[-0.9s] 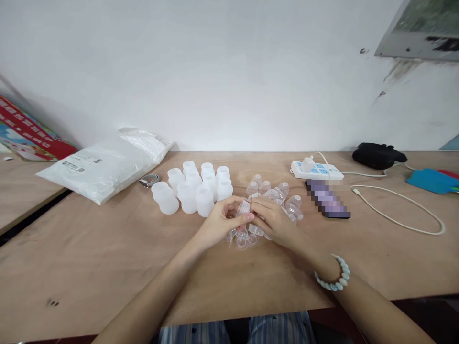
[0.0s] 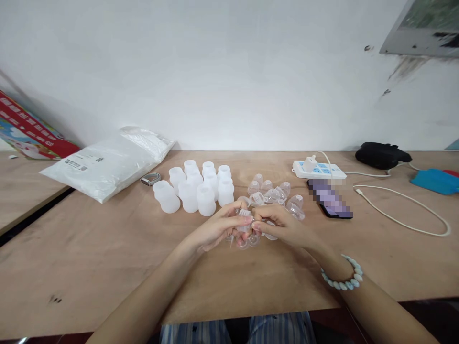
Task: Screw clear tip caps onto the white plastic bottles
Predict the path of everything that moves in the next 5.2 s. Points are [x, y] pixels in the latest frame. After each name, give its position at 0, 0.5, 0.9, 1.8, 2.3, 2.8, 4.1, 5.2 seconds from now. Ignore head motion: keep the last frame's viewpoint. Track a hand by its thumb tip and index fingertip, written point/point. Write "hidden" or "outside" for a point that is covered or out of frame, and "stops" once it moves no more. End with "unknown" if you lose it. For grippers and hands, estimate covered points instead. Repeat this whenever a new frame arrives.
white plastic bottle: [206, 201] [206, 201] [206, 201] [206, 201] [207, 200] [214, 194] [242, 216] [246, 220]
clear screw collar with tip: [245, 218] [247, 220] [245, 212] [252, 210] [259, 199] [261, 197] [253, 207] [257, 214]
left hand: [258, 220]/[248, 222] [259, 232]/[247, 222] [262, 224]/[242, 210] [248, 201]/[254, 218] [211, 196]/[194, 186] [217, 198]/[209, 188] [261, 226]/[245, 201] [251, 224]/[246, 210]
right hand: [250, 224]/[263, 237] [251, 225]/[271, 235] [251, 216]/[267, 226] [249, 218]/[249, 202] [257, 202]/[259, 195] [258, 202]/[258, 191] [279, 198]/[255, 185] [249, 211]/[253, 213]

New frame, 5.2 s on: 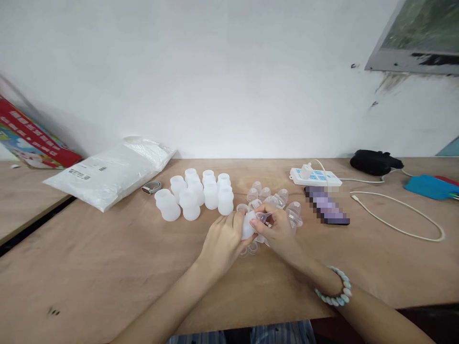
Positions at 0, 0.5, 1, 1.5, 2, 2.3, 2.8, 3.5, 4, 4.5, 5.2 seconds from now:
white plastic bottle: [246, 227] [231, 215] [232, 215] [235, 216] [242, 222] [239, 220] [234, 222] [241, 178] stops
clear screw collar with tip: [257, 222] [240, 204] [241, 204] [243, 207] [252, 214] [250, 212] [244, 210] [244, 167] stops
clear screw collar: hidden hidden hidden hidden hidden hidden hidden [251, 206] [251, 206] [254, 206] [261, 200]
clear dome cap: [281, 197] [281, 197] [281, 197] [278, 200] [257, 210] [252, 209] [242, 205] [244, 163] stops
left hand: [251, 231]/[245, 217] [246, 217]/[233, 206] [245, 217]/[232, 206] [246, 220]/[233, 208] [247, 228]/[240, 214] [245, 225]/[239, 205] [255, 230]/[240, 202] [189, 193]/[172, 176] [173, 212]/[156, 191] [206, 219]/[212, 207] [235, 212]/[237, 214]
right hand: [249, 218]/[252, 221] [268, 238]/[256, 229] [279, 210]/[272, 202] [279, 196]/[279, 193] [260, 213]/[254, 201] [254, 214]/[249, 202] [237, 222]/[233, 190] [241, 176]/[244, 162] [253, 174]/[259, 154] [260, 223]/[260, 211] [259, 204]/[254, 196]

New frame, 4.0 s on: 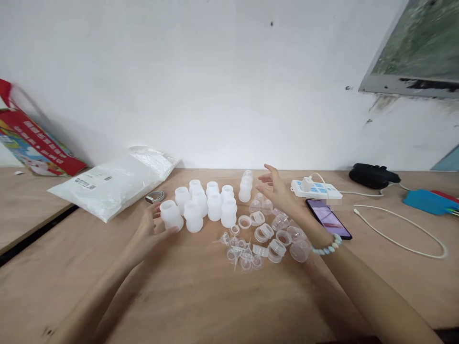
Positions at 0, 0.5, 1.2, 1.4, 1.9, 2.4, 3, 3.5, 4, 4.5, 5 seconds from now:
clear screw collar: [257, 219] [258, 219] [267, 214] [259, 219] [249, 231] [244, 229] [244, 229] [242, 228] [242, 228] [251, 225] [256, 219]
clear pointed tip: [235, 230] [235, 230] [243, 228] [247, 231] [244, 234] [241, 232] [247, 231] [248, 229] [249, 228] [254, 224] [262, 217]
left hand: [177, 224]/[161, 201] [211, 232]/[217, 220] [239, 224]/[241, 226] [244, 226]/[247, 228] [242, 231]/[245, 234] [237, 225]/[239, 230] [254, 240]/[250, 218] [251, 237]/[247, 220] [251, 236]/[247, 220] [247, 231]/[242, 208] [231, 216]/[231, 220]
right hand: [258, 187]/[263, 168] [263, 236]/[263, 224] [264, 217]/[259, 208] [260, 216]/[251, 210] [247, 233]/[245, 226] [251, 229]/[244, 231] [246, 225]/[248, 231] [251, 222]/[254, 234] [252, 223]/[255, 233] [250, 229]/[252, 216] [254, 224]/[258, 211]

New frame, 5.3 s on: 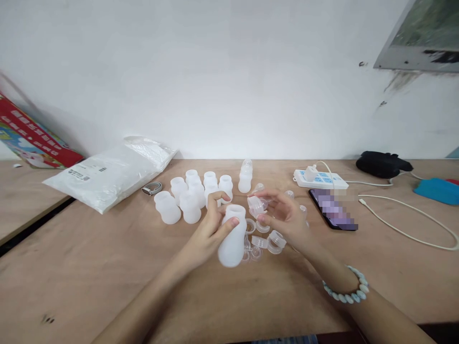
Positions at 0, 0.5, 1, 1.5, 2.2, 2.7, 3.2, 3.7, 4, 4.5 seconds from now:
white plastic bottle: [232, 238] [226, 254] [231, 253] [228, 254] [231, 259] [243, 239] [235, 219] [235, 222] [237, 222] [237, 229]
clear screw collar: [256, 206] [247, 226] [250, 228] [248, 229] [252, 233] [256, 228] [243, 209] [244, 214] [247, 214] [248, 225]
clear pointed tip: [262, 205] [255, 221] [256, 219] [255, 222] [260, 226] [263, 222] [250, 203] [251, 209] hidden hidden
clear dome cap: [286, 199] [286, 199] [286, 199] [286, 199] [286, 199] [286, 199] [280, 199] [280, 186] [256, 213] [254, 226]
left hand: [237, 215]/[230, 206] [238, 213]/[244, 218] [251, 224]/[241, 222] [251, 227]/[238, 221] [255, 245]/[251, 228] [255, 250]/[248, 240] [242, 225]/[235, 209] [241, 230]/[236, 215] [239, 229]/[236, 213] [240, 237]/[239, 218]
right hand: [255, 215]/[256, 198] [253, 235]/[244, 218] [254, 233]/[246, 197] [251, 236]/[248, 194] [257, 248]/[243, 217] [251, 229]/[253, 226] [279, 202]/[268, 197] [274, 194]/[278, 182] [254, 221]/[255, 204] [248, 236]/[243, 216]

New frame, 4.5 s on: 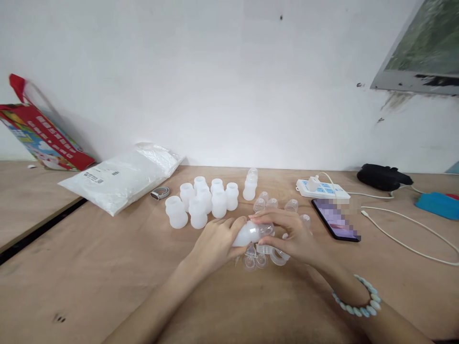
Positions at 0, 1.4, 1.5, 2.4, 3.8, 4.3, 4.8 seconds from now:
white plastic bottle: [245, 234] [250, 186] [249, 192] stops
clear screw collar: [255, 231] [256, 175] [252, 180] [251, 184] stops
clear screw collar: hidden [261, 216] [261, 216] [261, 216] [248, 226] [248, 228] [246, 230]
clear dome cap: [265, 230] [259, 172] [253, 176] stops
left hand: [247, 243]/[246, 224] [252, 243]/[255, 226] [254, 244]/[257, 228] [226, 216]/[235, 216] [250, 233]/[250, 233] [251, 242]/[252, 233] [251, 240]/[255, 220]
right hand: [257, 241]/[252, 222] [254, 178]/[256, 167] [251, 184]/[251, 174] [263, 198]/[257, 198] [246, 238]/[244, 213] [247, 238]/[247, 211] [246, 241]/[249, 211]

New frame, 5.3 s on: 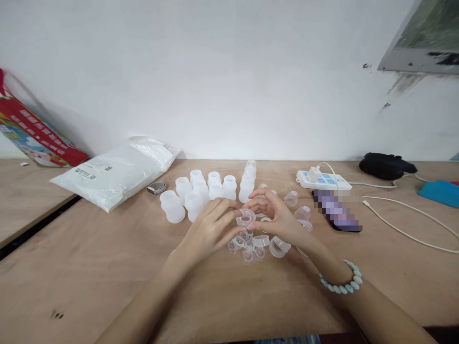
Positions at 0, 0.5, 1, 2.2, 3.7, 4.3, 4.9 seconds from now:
white plastic bottle: [229, 188] [229, 188] [229, 188] [229, 188] [238, 174] [228, 234] [230, 239]
clear screw collar: [245, 218] [243, 226] [241, 222] [237, 216] [272, 189] [252, 215] [253, 221]
clear pointed tip: [245, 220] [243, 227] [244, 224] [245, 218] [280, 191] [260, 212] [262, 217]
left hand: [242, 225]/[244, 219] [249, 239]/[257, 217] [249, 235]/[254, 214] [246, 226]/[246, 211] [240, 172]/[242, 160] [240, 206]/[249, 200] [244, 215]/[249, 207]
right hand: [246, 229]/[250, 201] [243, 238]/[243, 206] [245, 230]/[244, 236] [248, 215]/[260, 235] [264, 195]/[266, 180] [253, 225]/[245, 203] [247, 227]/[247, 217]

